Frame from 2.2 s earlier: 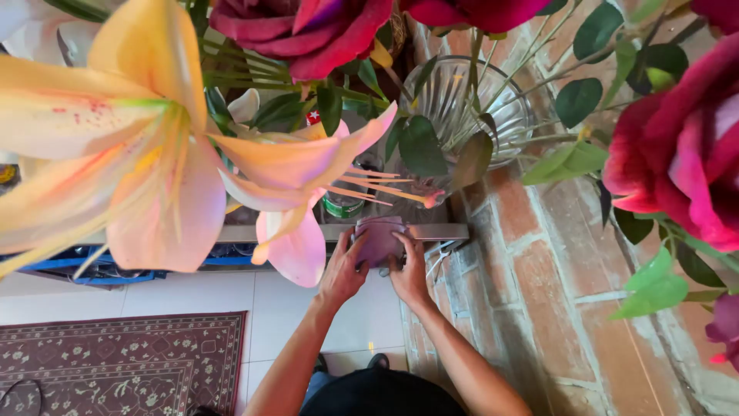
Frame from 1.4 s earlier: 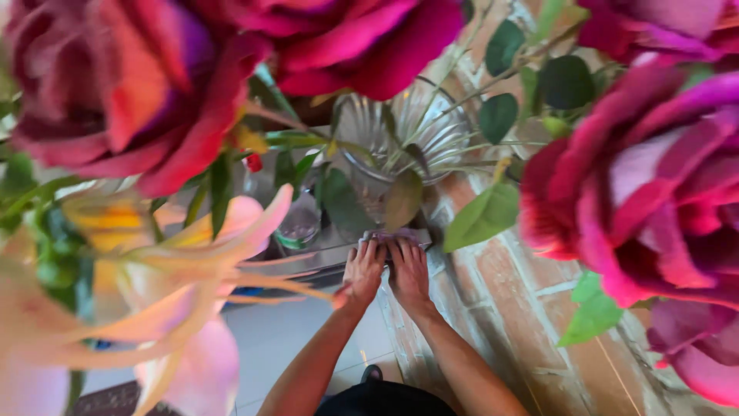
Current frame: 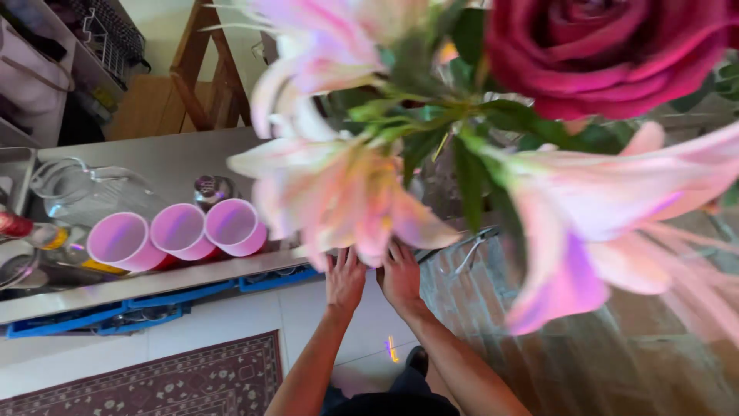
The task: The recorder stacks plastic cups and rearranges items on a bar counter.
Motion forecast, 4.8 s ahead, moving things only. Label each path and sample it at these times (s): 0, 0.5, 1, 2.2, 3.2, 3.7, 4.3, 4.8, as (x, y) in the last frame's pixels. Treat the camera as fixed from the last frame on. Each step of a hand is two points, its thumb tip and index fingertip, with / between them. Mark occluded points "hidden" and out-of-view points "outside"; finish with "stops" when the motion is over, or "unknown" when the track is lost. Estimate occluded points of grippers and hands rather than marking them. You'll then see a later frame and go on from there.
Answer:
folded grey-purple cloth: (412, 237) (359, 236) (343, 239) (193, 250) (172, 247) (134, 249) (39, 252) outside
left hand: (359, 269)/(361, 256) (351, 263)/(353, 242) (324, 266)/(331, 246) (180, 276)/(182, 255) (157, 273)/(159, 252) (114, 275)/(121, 254) (31, 281)/(27, 256) outside
right hand: (381, 264)/(380, 243) (363, 261)/(362, 241) (341, 261)/(338, 242) (188, 273)/(178, 252) (168, 270)/(156, 251) (130, 274)/(119, 253) (34, 279)/(16, 256) outside

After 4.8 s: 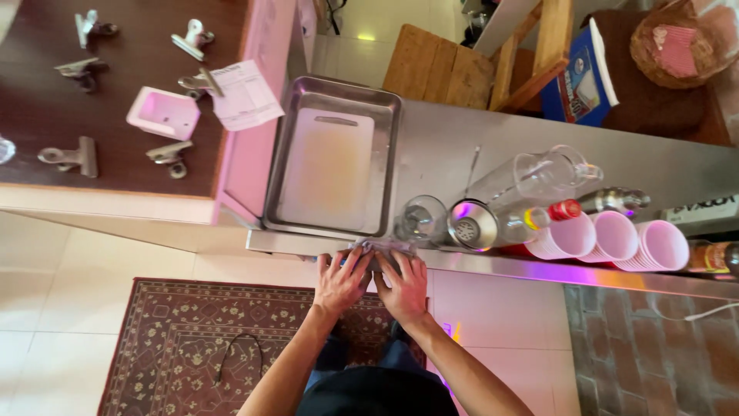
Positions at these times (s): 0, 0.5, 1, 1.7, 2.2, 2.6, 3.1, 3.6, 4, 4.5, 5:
folded grey-purple cloth: (381, 251) (283, 243) (291, 244) (433, 262) (493, 268) (527, 276) (591, 294) (648, 315) (735, 390) outside outside
left hand: (365, 271)/(370, 249) (282, 267)/(279, 245) (290, 270)/(286, 247) (412, 281)/(421, 262) (465, 286)/(473, 268) (491, 292)/(499, 280) (545, 307)/(556, 296) (608, 326)/(619, 317) (693, 385)/(719, 378) outside outside
right hand: (377, 272)/(377, 252) (288, 268)/(285, 246) (292, 272)/(292, 247) (423, 286)/(430, 263) (475, 290)/(485, 270) (507, 299)/(518, 279) (566, 313)/(578, 296) (618, 331)/(632, 317) (689, 391)/(716, 378) outside outside

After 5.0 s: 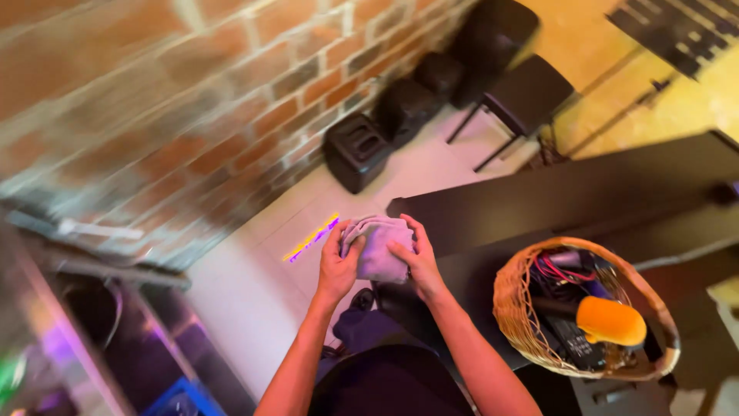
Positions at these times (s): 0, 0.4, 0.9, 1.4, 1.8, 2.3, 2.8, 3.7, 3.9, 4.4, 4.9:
folded grey-purple cloth: (379, 247) (430, 205) (481, 187) (509, 233) (537, 268) (517, 293) (531, 291) hidden hidden hidden hidden
left hand: (362, 237)/(360, 225) (414, 197)/(410, 180) (463, 172)/(472, 162) (503, 217)/(512, 218) (520, 259)/(537, 259) (499, 284)/(519, 286) (496, 310)/(522, 319) outside outside outside outside
right hand: (390, 243)/(401, 216) (438, 208)/(446, 198) (489, 191)/(514, 189) (520, 255)/(537, 257) (520, 284)/(552, 298) (499, 304)/(523, 322) (476, 339)/(487, 365) outside outside outside outside

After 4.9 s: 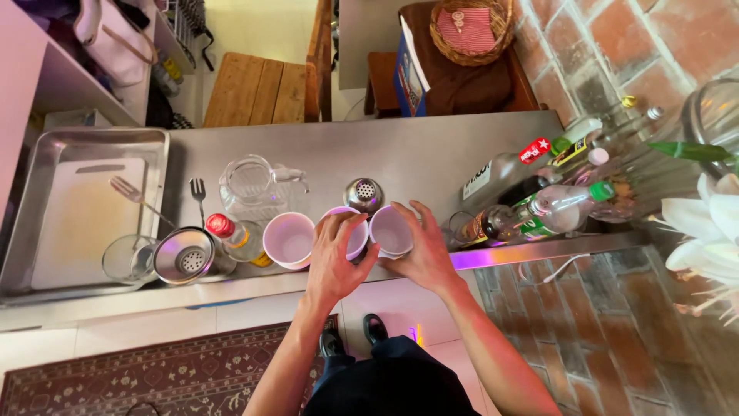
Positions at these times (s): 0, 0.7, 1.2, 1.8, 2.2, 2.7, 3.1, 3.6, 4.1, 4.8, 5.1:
stack of red plastic cups: (391, 231) (394, 238) (393, 241) (400, 241) (415, 238) (416, 246) (407, 259) (397, 273) (372, 273) (330, 293) (328, 305)
left hand: (376, 247)/(363, 214) (374, 240)/(364, 212) (374, 242)/(366, 214) (378, 241)/(371, 216) (385, 247)/(379, 215) (411, 289)/(399, 223) (425, 300)/(387, 235) (417, 309)/(379, 247) (390, 315)/(349, 251) (342, 331)/(294, 279) (351, 331)/(296, 286)
right hand: (382, 263)/(396, 203) (384, 263)/(394, 213) (380, 271)/(391, 217) (390, 270)/(400, 216) (402, 272)/(417, 213) (410, 284)/(426, 218) (403, 306)/(419, 227) (385, 315)/(411, 241) (369, 324)/(378, 247) (320, 343)/(311, 273) (331, 327)/(321, 269)

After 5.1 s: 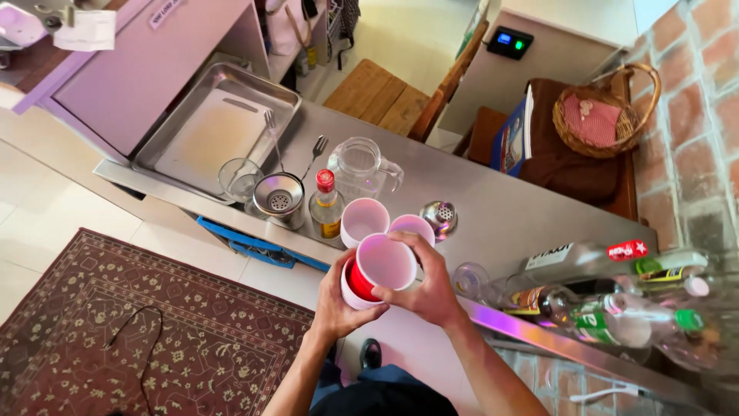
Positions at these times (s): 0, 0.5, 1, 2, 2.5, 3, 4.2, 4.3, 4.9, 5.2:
stack of red plastic cups: (363, 288) (372, 276) (367, 267) (392, 266) (381, 269) (378, 265) (382, 267) (382, 267) (384, 268) (376, 273)
red plastic cup: (382, 265) (423, 233) (421, 219) (412, 215) (412, 215) hidden hidden hidden hidden hidden
red plastic cup: hidden hidden hidden (399, 256) (406, 242) (431, 209) (416, 214) stops
red plastic cup: hidden hidden hidden hidden hidden hidden (386, 261) (386, 261) (392, 259) (404, 239)
left hand: (386, 306)/(358, 247) (390, 297)/(357, 245) (386, 289)/(353, 237) (406, 292)/(379, 233) (403, 288)/(378, 231) (396, 287)/(370, 234) stops
right hand: (377, 290)/(390, 239) (414, 259)/(433, 205) (408, 236)/(431, 193) (380, 293)/(389, 233) (385, 275)/(399, 225) (403, 238)/(423, 193) (373, 293)/(378, 235) (373, 293)/(379, 236) (377, 287)/(384, 238) (394, 263)/(405, 216)

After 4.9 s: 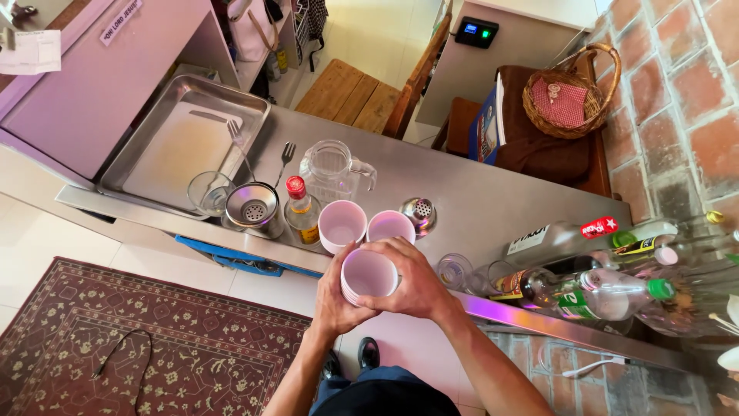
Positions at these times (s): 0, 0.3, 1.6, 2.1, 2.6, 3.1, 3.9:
stack of red plastic cups: (367, 278) (360, 284) (363, 277) (358, 281) (352, 285) (353, 276) (357, 278)
red plastic cup: (371, 273) (380, 252) (386, 226) (386, 226) (386, 226) hidden hidden
red plastic cup: hidden hidden hidden (359, 277) (375, 257) (395, 227) (387, 232)
left hand: (382, 303)/(352, 242) (384, 301)/(352, 244) (384, 299)/(347, 242) (378, 300)/(338, 245) stops
right hand: (362, 300)/(364, 248) (376, 274)/(382, 225) (365, 287)/(371, 237) (357, 313)/(351, 252) (370, 288)/(375, 233) (382, 253)/(394, 206) (366, 280)/(373, 233)

